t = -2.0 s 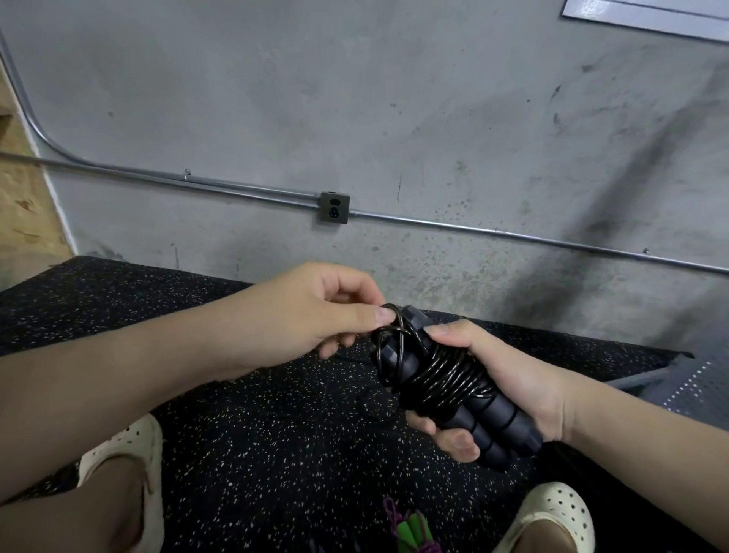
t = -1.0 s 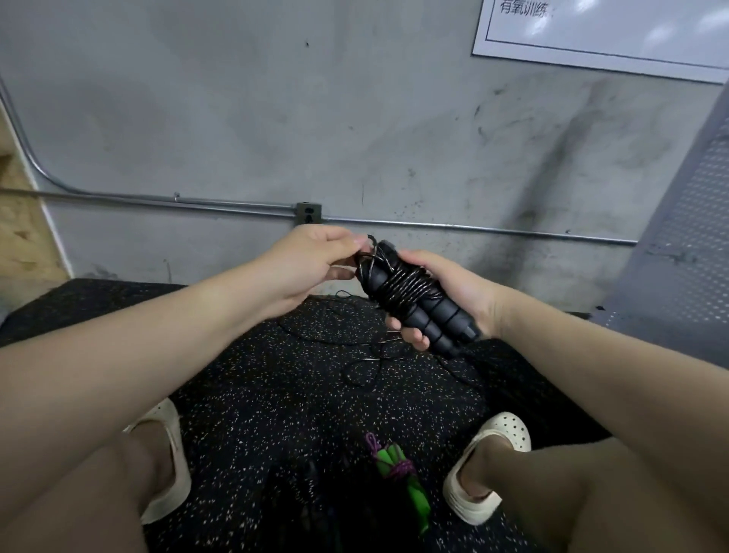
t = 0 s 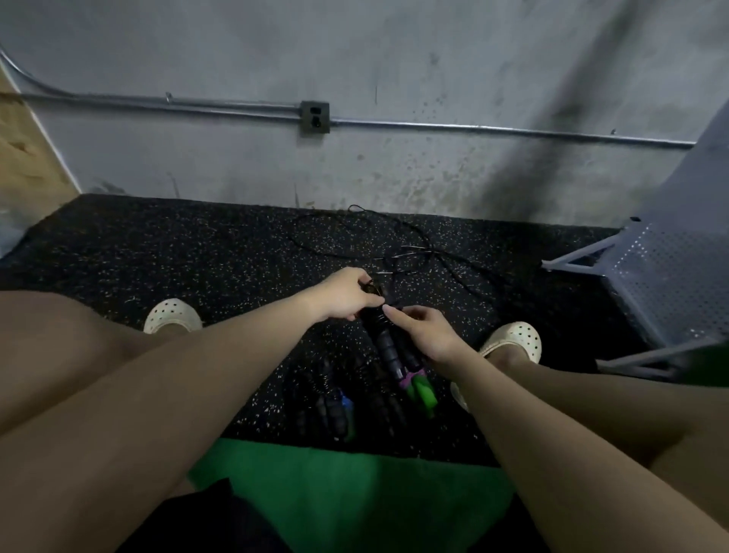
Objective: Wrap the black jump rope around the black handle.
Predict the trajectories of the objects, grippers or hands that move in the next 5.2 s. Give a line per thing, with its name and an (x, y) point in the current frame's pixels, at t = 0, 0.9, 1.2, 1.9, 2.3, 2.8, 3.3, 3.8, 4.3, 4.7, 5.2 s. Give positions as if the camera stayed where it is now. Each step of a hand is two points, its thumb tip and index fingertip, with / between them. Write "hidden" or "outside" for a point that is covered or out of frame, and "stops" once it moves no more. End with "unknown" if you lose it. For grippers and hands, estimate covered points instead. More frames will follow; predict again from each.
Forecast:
black jump rope with foam handles: (385, 331) (394, 360) (405, 387) hidden hidden hidden hidden hidden hidden hidden hidden
black jump rope with foam handles: (510, 296) (510, 296) (510, 296) (518, 308) (514, 313) (504, 272) (496, 181) (482, 110) (431, 117) (428, 93) (387, 98)
left hand: (381, 299)/(369, 283) (380, 361)/(384, 350) (423, 319)/(424, 315) (487, 303)/(509, 294) (497, 311)/(499, 300) (488, 264)/(483, 262) (435, 177)/(424, 181) (405, 102)/(405, 115) (381, 30)/(386, 41) (362, 124)/(368, 133) (329, 84)/(347, 91)
right hand: (383, 308)/(388, 320) (395, 365)/(404, 362) (478, 298)/(479, 303) (511, 316)/(525, 309) (510, 321)/(521, 312) (487, 284)/(495, 276) (482, 189)/(487, 179) (452, 102)/(464, 101) (400, 97)/(403, 95) (394, 77)/(392, 82) (359, 75)/(360, 76)

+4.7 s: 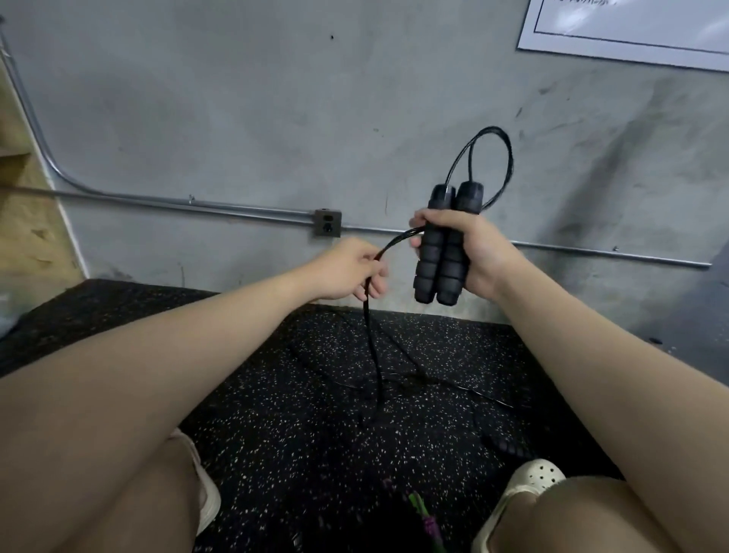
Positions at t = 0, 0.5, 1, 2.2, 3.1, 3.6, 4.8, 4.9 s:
black jump rope with foam handles: (447, 244) (406, 250) (429, 199) (409, 312) (409, 309) (406, 288) (399, 292) (389, 311)
left hand: (377, 262)/(383, 272) (346, 226)/(363, 230) (368, 275)/(366, 291) (363, 299)/(391, 267) (362, 260)/(340, 273) (367, 280)/(366, 291) (365, 283)/(357, 298) (371, 287)/(358, 303)
right hand: (414, 229)/(410, 230) (378, 226)/(379, 227) (411, 169)/(413, 171) (388, 320)/(377, 322) (404, 335)/(383, 338) (382, 307)/(375, 295) (402, 328)/(400, 323) (393, 344)/(397, 339)

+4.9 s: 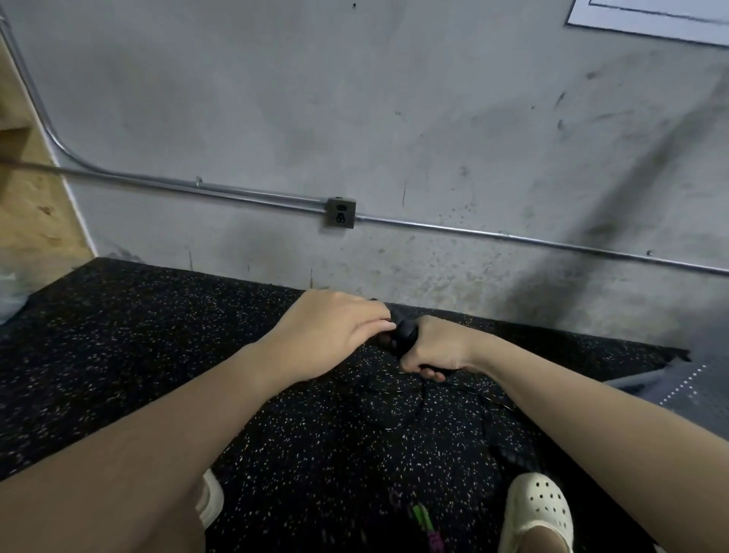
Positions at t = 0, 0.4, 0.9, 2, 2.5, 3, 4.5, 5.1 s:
black jump rope with foam handles: (408, 340) (387, 395) (440, 313) (387, 320) (405, 326) (388, 332) (401, 329) (407, 321)
left hand: (391, 318)/(375, 333) (390, 347)/(382, 363) (392, 324)/(382, 359) (410, 327)/(382, 345) (407, 334)/(365, 358) (394, 336)/(399, 343) (417, 325)/(393, 356) (408, 319)/(362, 353)
right hand: (409, 371)/(414, 367) (393, 430)/(409, 417) (418, 350)/(406, 328) (371, 364)/(360, 341) (377, 365)/(373, 353) (368, 379)/(367, 369) (376, 382)/(368, 379) (385, 369)/(382, 358)

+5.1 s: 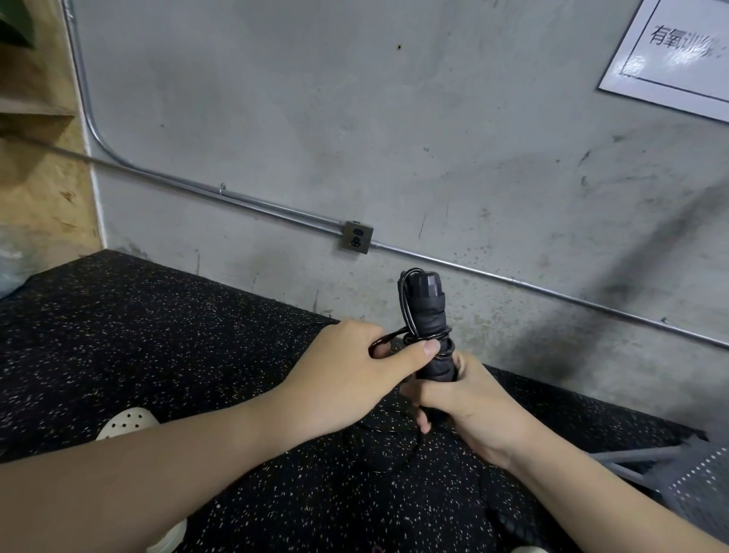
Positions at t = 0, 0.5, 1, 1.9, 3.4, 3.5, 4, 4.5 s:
black jump rope with foam handles: (431, 344) (411, 347) (427, 353) (416, 332) (441, 362) (442, 350) (439, 335) (413, 340)
left hand: (434, 342)/(376, 373) (434, 347)/(389, 377) (433, 347)/(422, 366) (456, 344)/(390, 376) (443, 352)/(430, 374) (445, 349)/(425, 367) (432, 335)/(378, 366) (425, 351)/(384, 376)
right hand: (399, 395)/(397, 382) (383, 392)/(394, 383) (400, 412)/(394, 395) (390, 362)/(389, 359) (418, 399)/(396, 397) (412, 414)/(405, 400) (404, 378)/(409, 377) (384, 386)/(396, 399)

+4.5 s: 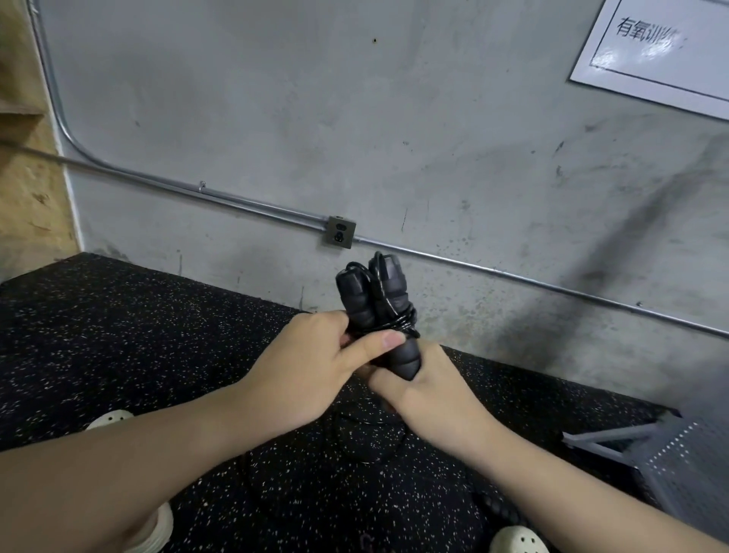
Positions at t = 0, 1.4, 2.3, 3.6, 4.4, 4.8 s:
black jump rope with foam handles: (385, 324) (391, 328) (400, 320) (408, 340) (402, 355) (405, 347)
left hand: (394, 332)/(358, 361) (428, 343)/(365, 359) (395, 314)/(346, 351) (403, 338)/(330, 362) (419, 349)/(388, 356) (410, 355)/(333, 371)
right hand: (359, 370)/(370, 381) (362, 381)/(355, 363) (369, 361)/(383, 365) (384, 378)/(399, 389) (361, 399)/(354, 368) (375, 406)/(377, 398)

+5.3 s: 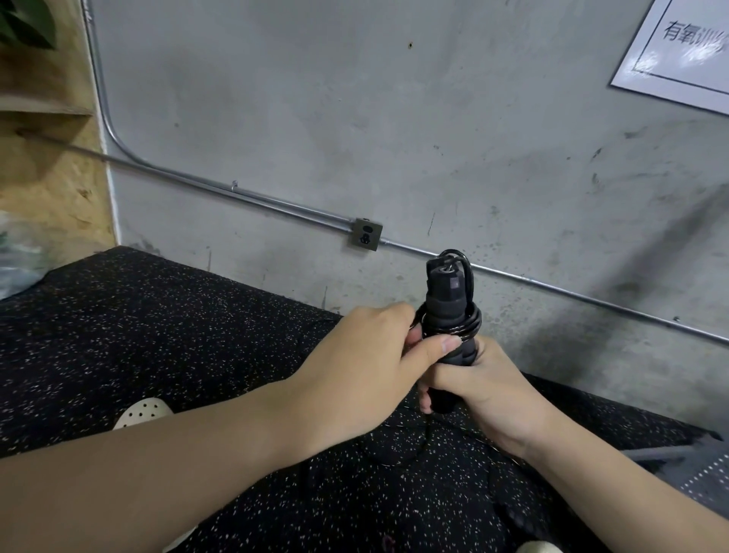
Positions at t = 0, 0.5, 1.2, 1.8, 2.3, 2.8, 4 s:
black jump rope with foam handles: (450, 328) (444, 347) (452, 320) (426, 330) (445, 335) (443, 321) (456, 323)
left hand: (457, 334)/(408, 352) (445, 337)/(436, 344) (442, 322)/(395, 349) (460, 328)/(411, 349) (454, 330)/(379, 356) (455, 327)/(415, 340) (455, 334)/(399, 355)
right hand: (414, 377)/(410, 367) (424, 395)/(397, 393) (418, 359)/(431, 376) (390, 386)/(403, 391) (412, 395)/(419, 385) (409, 377)/(420, 363) (428, 371)/(429, 369)

